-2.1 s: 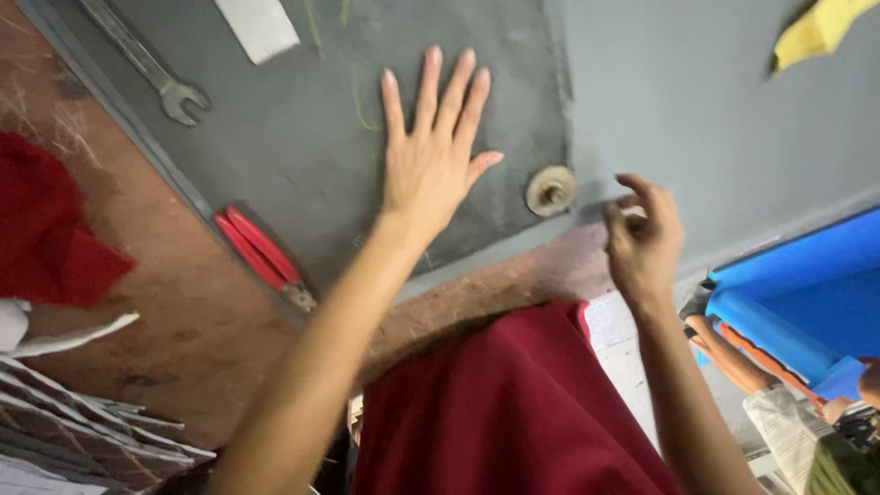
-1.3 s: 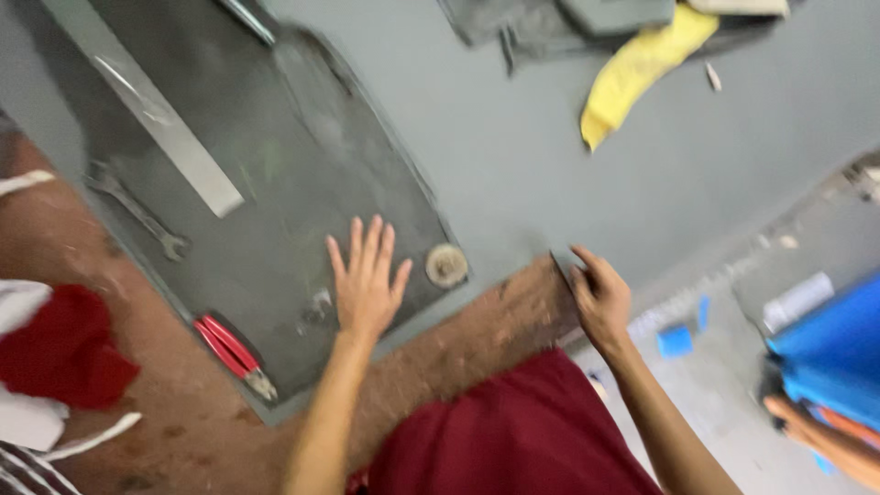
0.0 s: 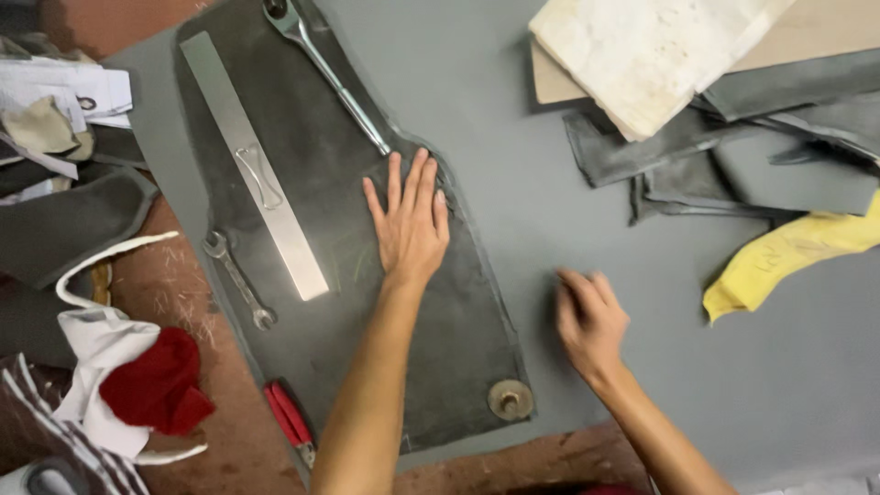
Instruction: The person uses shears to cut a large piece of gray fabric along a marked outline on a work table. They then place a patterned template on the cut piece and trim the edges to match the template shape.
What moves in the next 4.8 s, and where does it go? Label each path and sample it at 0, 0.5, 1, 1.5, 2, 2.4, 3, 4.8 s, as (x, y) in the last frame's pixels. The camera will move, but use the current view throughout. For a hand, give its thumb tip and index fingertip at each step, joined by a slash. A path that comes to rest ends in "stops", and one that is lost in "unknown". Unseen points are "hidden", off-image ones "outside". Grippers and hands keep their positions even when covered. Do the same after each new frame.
right hand: (559, 282)/(560, 267) (431, 155)/(441, 150) (447, 139)/(444, 130) (490, 166)/(462, 144) (464, 206)/(446, 150) (484, 273)/(472, 230) (554, 403)/(550, 367) unknown

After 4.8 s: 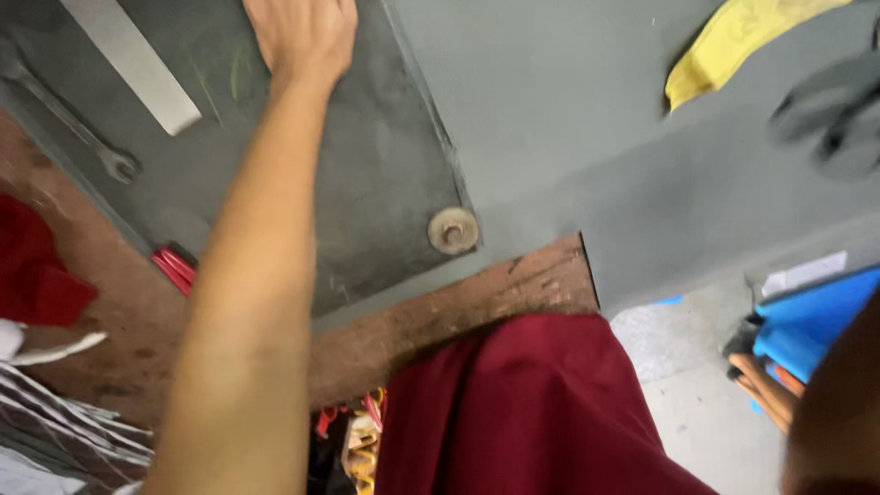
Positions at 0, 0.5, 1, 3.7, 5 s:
black tailor's shears: hidden (562, 188) (564, 192) (515, 291) (499, 236)

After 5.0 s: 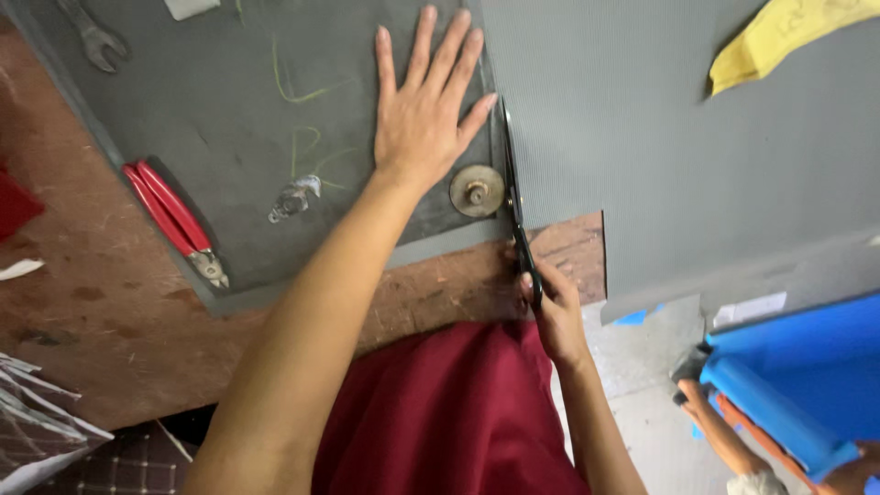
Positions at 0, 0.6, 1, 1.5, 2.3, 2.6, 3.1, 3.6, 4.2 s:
black tailor's shears: (517, 209) (515, 195) (515, 172) (514, 134) (511, 106) (511, 114) (509, 83) (508, 73) (505, 47)
left hand: (495, 96)/(475, 25) (488, 97)/(473, 32) (489, 96)/(474, 32) (489, 98)/(474, 32) (486, 57)/outside outside outside outside outside
right hand: (523, 279)/(512, 258) (522, 269)/(513, 251) (522, 244)/(512, 224) (524, 209)/(511, 193) (524, 176)/(514, 163) (523, 181)/(519, 164) (523, 153)/(511, 141) (522, 144)/(510, 134) (519, 124)/(507, 114)

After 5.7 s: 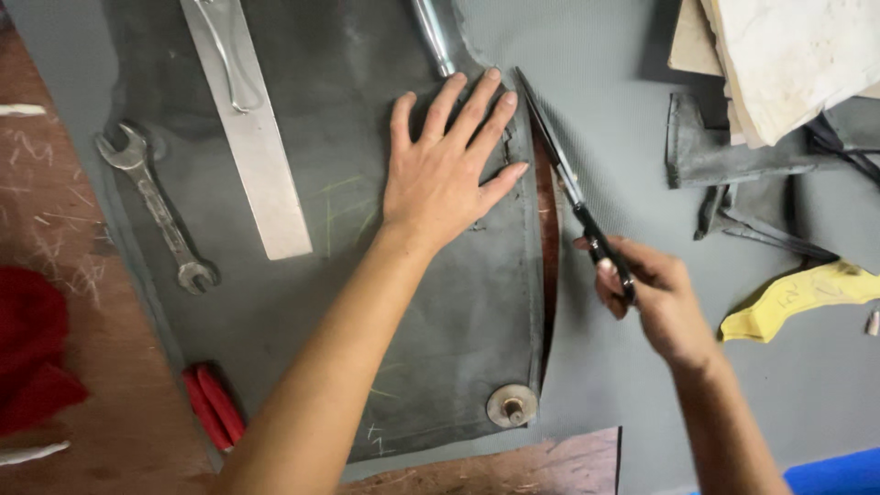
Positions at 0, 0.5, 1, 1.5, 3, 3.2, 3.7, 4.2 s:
black tailor's shears: (571, 186) (604, 143) (614, 117) (604, 118) (523, 152) (517, 145) (497, 110) (486, 86)
left hand: (520, 167)/(508, 96) (521, 168)/(508, 95) (519, 168)/(507, 95) (482, 119)/(469, 51) (441, 42)/outside (442, 36)/outside outside outside
right hand: (601, 262)/(582, 246) (663, 207)/(645, 194) (698, 177)/(674, 159) (679, 174)/(662, 160) (549, 220)/(531, 214) (540, 211)/(523, 210) (521, 185)/(504, 186) (502, 156)/(482, 155)

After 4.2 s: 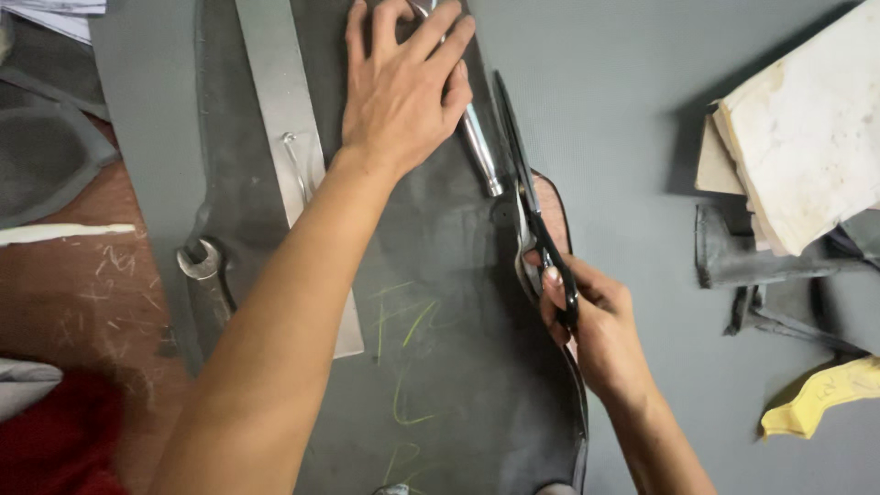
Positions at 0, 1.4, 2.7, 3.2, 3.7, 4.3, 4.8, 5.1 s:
black tailor's shears: (531, 203) (521, 115) (534, 46) (546, 1) outside outside outside outside
left hand: (456, 70)/(463, 26) (442, 6)/outside (439, 9)/outside stops
right hand: (549, 269)/(526, 261) (542, 174)/(521, 177) (573, 95)/(554, 109) (601, 45)/(585, 64) outside outside outside outside

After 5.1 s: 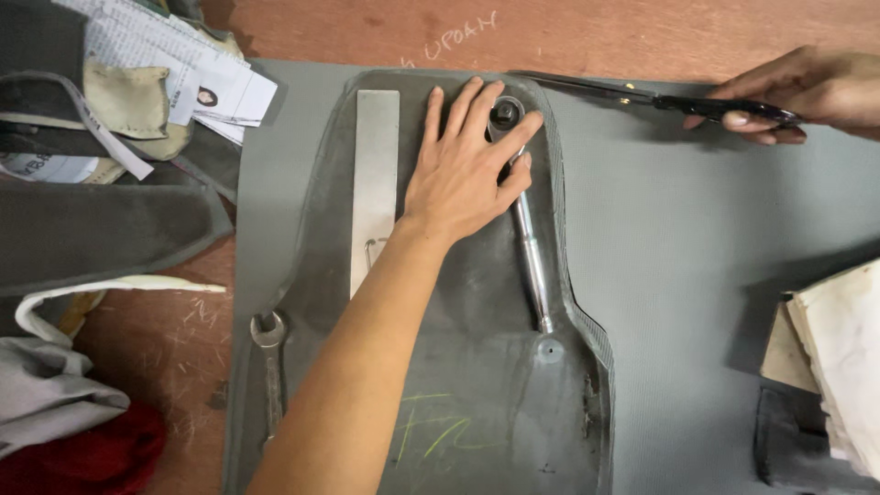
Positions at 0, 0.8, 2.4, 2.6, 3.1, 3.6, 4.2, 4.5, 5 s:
black tailor's shears: (638, 98) (634, 95) outside outside outside outside outside outside outside
right hand: (724, 118)/(696, 126) (714, 121)/(695, 122) outside outside outside outside outside outside outside

